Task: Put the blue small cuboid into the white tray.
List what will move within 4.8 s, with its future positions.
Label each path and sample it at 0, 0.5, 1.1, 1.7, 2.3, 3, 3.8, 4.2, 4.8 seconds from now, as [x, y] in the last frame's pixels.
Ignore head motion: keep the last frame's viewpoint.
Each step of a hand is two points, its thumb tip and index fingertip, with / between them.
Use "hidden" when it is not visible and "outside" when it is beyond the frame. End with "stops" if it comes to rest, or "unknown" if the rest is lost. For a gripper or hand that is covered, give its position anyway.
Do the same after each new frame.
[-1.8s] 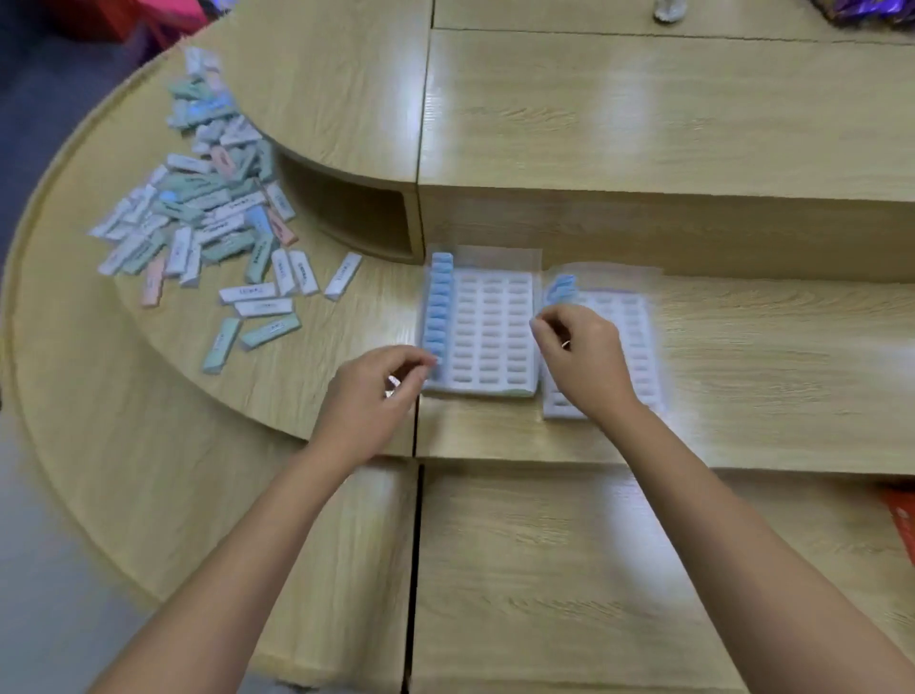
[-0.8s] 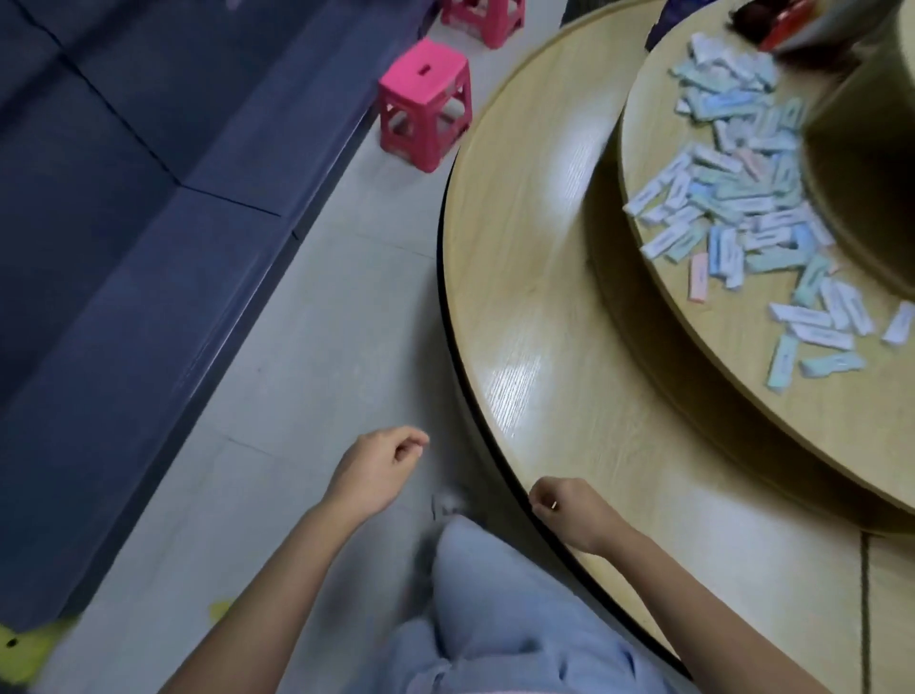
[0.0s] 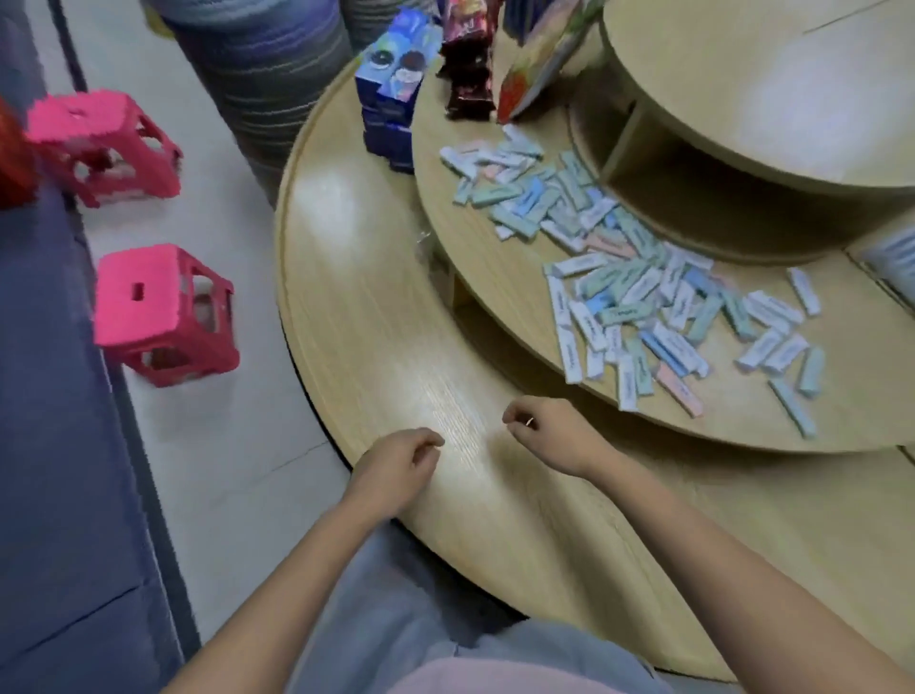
blue small cuboid: [539, 176] [539, 176] [562, 183] [537, 223] [596, 346] outside outside outside outside
blue small cuboid: [600, 302] [600, 302] [614, 293] [619, 273] [675, 420] outside outside outside outside
left hand: [431, 435]/[442, 429] [530, 178]/[523, 186] [555, 188]/[548, 185] [537, 233]/[548, 221] [593, 353]/[600, 341] outside outside outside outside
right hand: [512, 417]/[505, 417] [606, 319]/[596, 319] [607, 289]/[628, 299] [617, 288]/[623, 288] [660, 421]/[669, 418] outside outside outside outside

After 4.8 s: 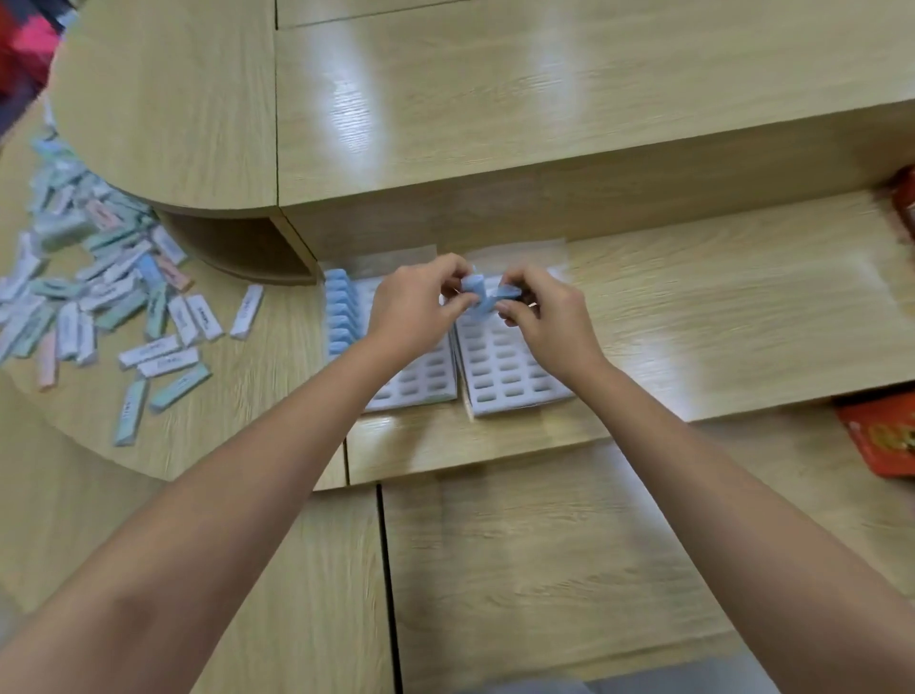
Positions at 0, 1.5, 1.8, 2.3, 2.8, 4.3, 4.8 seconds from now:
blue small cuboid: [497, 298] [473, 315] stops
blue small cuboid: [149, 270] [149, 270] [149, 270] [149, 270] [149, 270] [168, 254] [194, 262]
left hand: [473, 294]/[468, 276] [436, 303]/[447, 291] [337, 485]/[348, 476] outside outside [70, 320]/[84, 313] [60, 305]/[74, 299]
right hand: [504, 302]/[503, 292] [488, 311]/[488, 287] [406, 444]/[407, 440] [173, 653]/[182, 648] [15, 689]/[32, 680] [157, 271]/[173, 272] [187, 269]/[212, 279]

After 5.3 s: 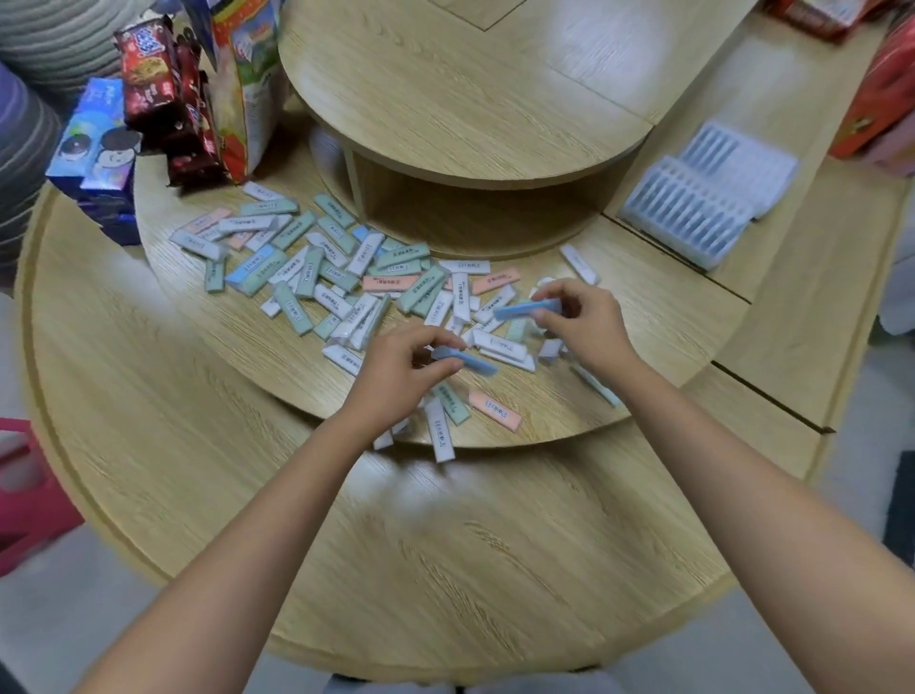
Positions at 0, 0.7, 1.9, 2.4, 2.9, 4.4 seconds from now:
blue small cuboid: [465, 361] [794, 574] [872, 218] [776, 130] [752, 155] [785, 152]
blue small cuboid: [526, 308] [877, 613] [912, 214] [775, 145] [757, 163] [788, 160]
left hand: [461, 363]/[466, 346] [800, 564]/[806, 560] [857, 215]/[850, 191] [770, 143]/[761, 134] [738, 168]/[732, 156] [808, 354]/[787, 346]
right hand: [535, 311]/[535, 300] [888, 615]/outside [908, 208]/[908, 201] [780, 148]/[780, 140] [760, 165]/[757, 160] [817, 303]/[800, 313]

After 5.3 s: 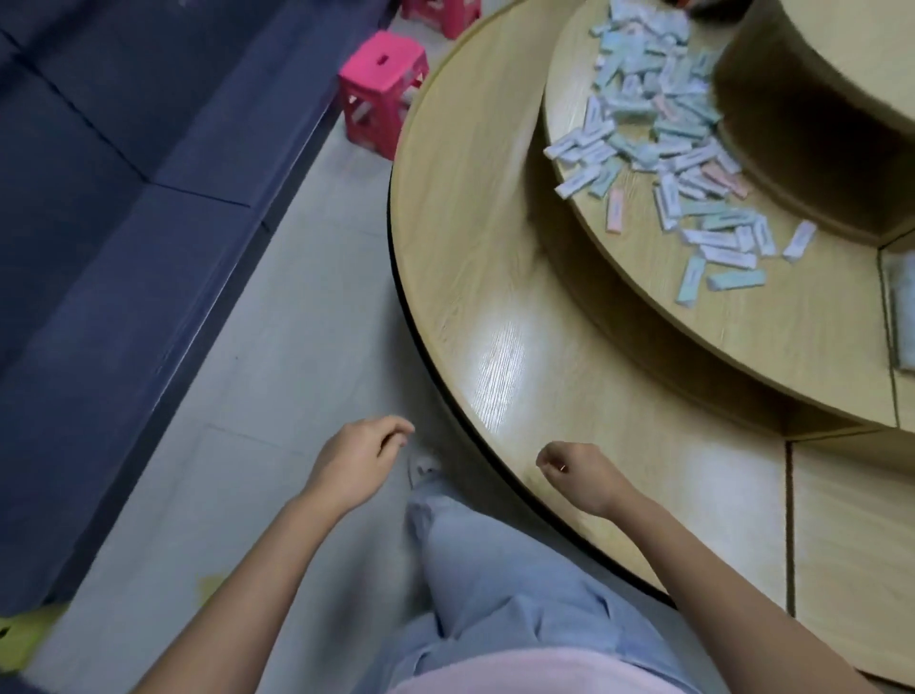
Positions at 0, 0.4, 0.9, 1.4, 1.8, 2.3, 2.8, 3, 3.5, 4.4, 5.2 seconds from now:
blue small cuboid: hidden hidden [627, 62] [627, 62] [627, 62] [631, 62] [628, 16] [611, 7] [571, 167] [748, 614] outside
blue small cuboid: hidden hidden [698, 98] [698, 98] [698, 98] [688, 101] [691, 84] [699, 47] [587, 257] outside outside
left hand: [402, 426]/[412, 421] [386, 302]/[398, 308] [462, 134]/[472, 147] [603, 15]/[612, 22] [624, 30]/[622, 33] [622, 43]/[618, 35] [622, 3]/outside outside [574, 151]/[588, 141] [786, 617]/[790, 621] outside
right hand: [546, 458]/[536, 461] [493, 275]/[485, 279] [539, 142]/[533, 145] [702, 57]/[696, 66] [695, 81]/[704, 87] [689, 88]/[711, 93] [693, 68]/[705, 73] [694, 36]/[702, 42] [584, 242]/[591, 243] outside outside

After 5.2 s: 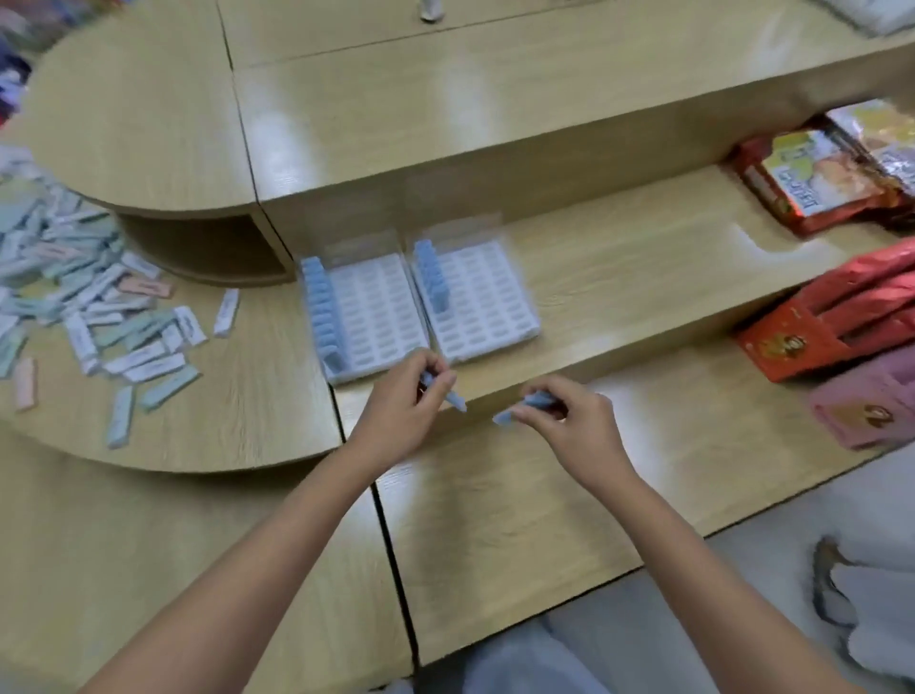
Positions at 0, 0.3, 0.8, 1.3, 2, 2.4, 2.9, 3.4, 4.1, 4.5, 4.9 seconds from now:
blue small cuboid: [443, 391] [434, 303] [440, 292] [436, 294] [439, 294] [437, 289] [434, 293] [441, 298] hidden hidden hidden
blue small cuboid: [522, 409] [479, 309] [464, 298] [447, 305] [453, 306] [449, 303] [442, 306] [445, 309] hidden hidden hidden
left hand: [450, 367]/[450, 373] [430, 299]/[426, 284] [436, 292]/[439, 278] [434, 292]/[431, 277] [421, 306]/[432, 286] [434, 297]/[432, 284] [421, 297]/[434, 286] [393, 366]/[404, 359] outside outside [61, 447]/[60, 446]
right hand: [512, 407]/[518, 398] [477, 311]/[474, 301] [458, 305]/[457, 295] [457, 304]/[444, 288] [460, 307]/[457, 298] [455, 308]/[448, 300] [446, 302]/[440, 306] [456, 311]/[451, 295] [140, 639]/[146, 636] [77, 636]/[83, 627] [132, 402]/[127, 388]

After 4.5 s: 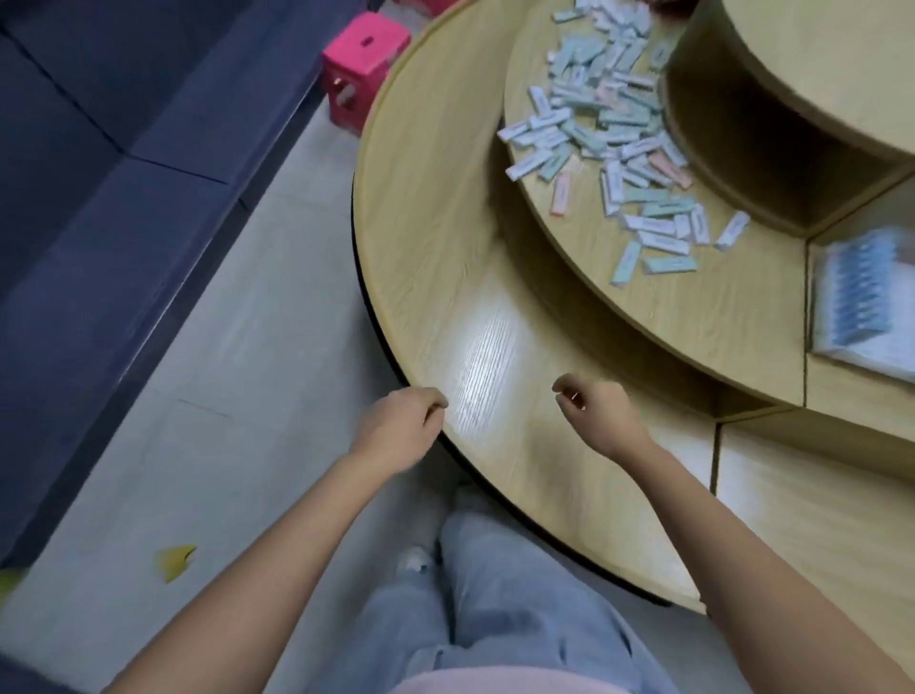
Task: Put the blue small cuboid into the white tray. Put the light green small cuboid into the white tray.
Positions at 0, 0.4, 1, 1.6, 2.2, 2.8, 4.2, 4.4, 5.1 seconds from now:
light green small cuboid: [626, 262] [628, 254] [638, 263] outside [905, 256] [903, 254] outside stops
light green small cuboid: [669, 263] [665, 260] [674, 285] outside [913, 270] [908, 265] outside outside hidden
light green small cuboid: [645, 195] [645, 195] [645, 195] [645, 195] [645, 195] [645, 195] [652, 198] [650, 190] [772, 185]
light green small cuboid: [668, 208] [668, 208] [668, 208] [668, 208] [668, 208] [668, 208] [661, 212] [651, 215] [842, 215]
left hand: [439, 406]/[446, 402] [635, 259]/[607, 255] [632, 261]/[619, 257] outside outside outside [645, 195]/[634, 183] [651, 191]/[643, 181] [779, 179]/[787, 160]
right hand: [562, 393]/[554, 389] [683, 258]/[676, 244] [677, 281]/[686, 275] outside outside outside [682, 201]/[684, 209] [678, 202]/[672, 204] [859, 227]/[874, 220]

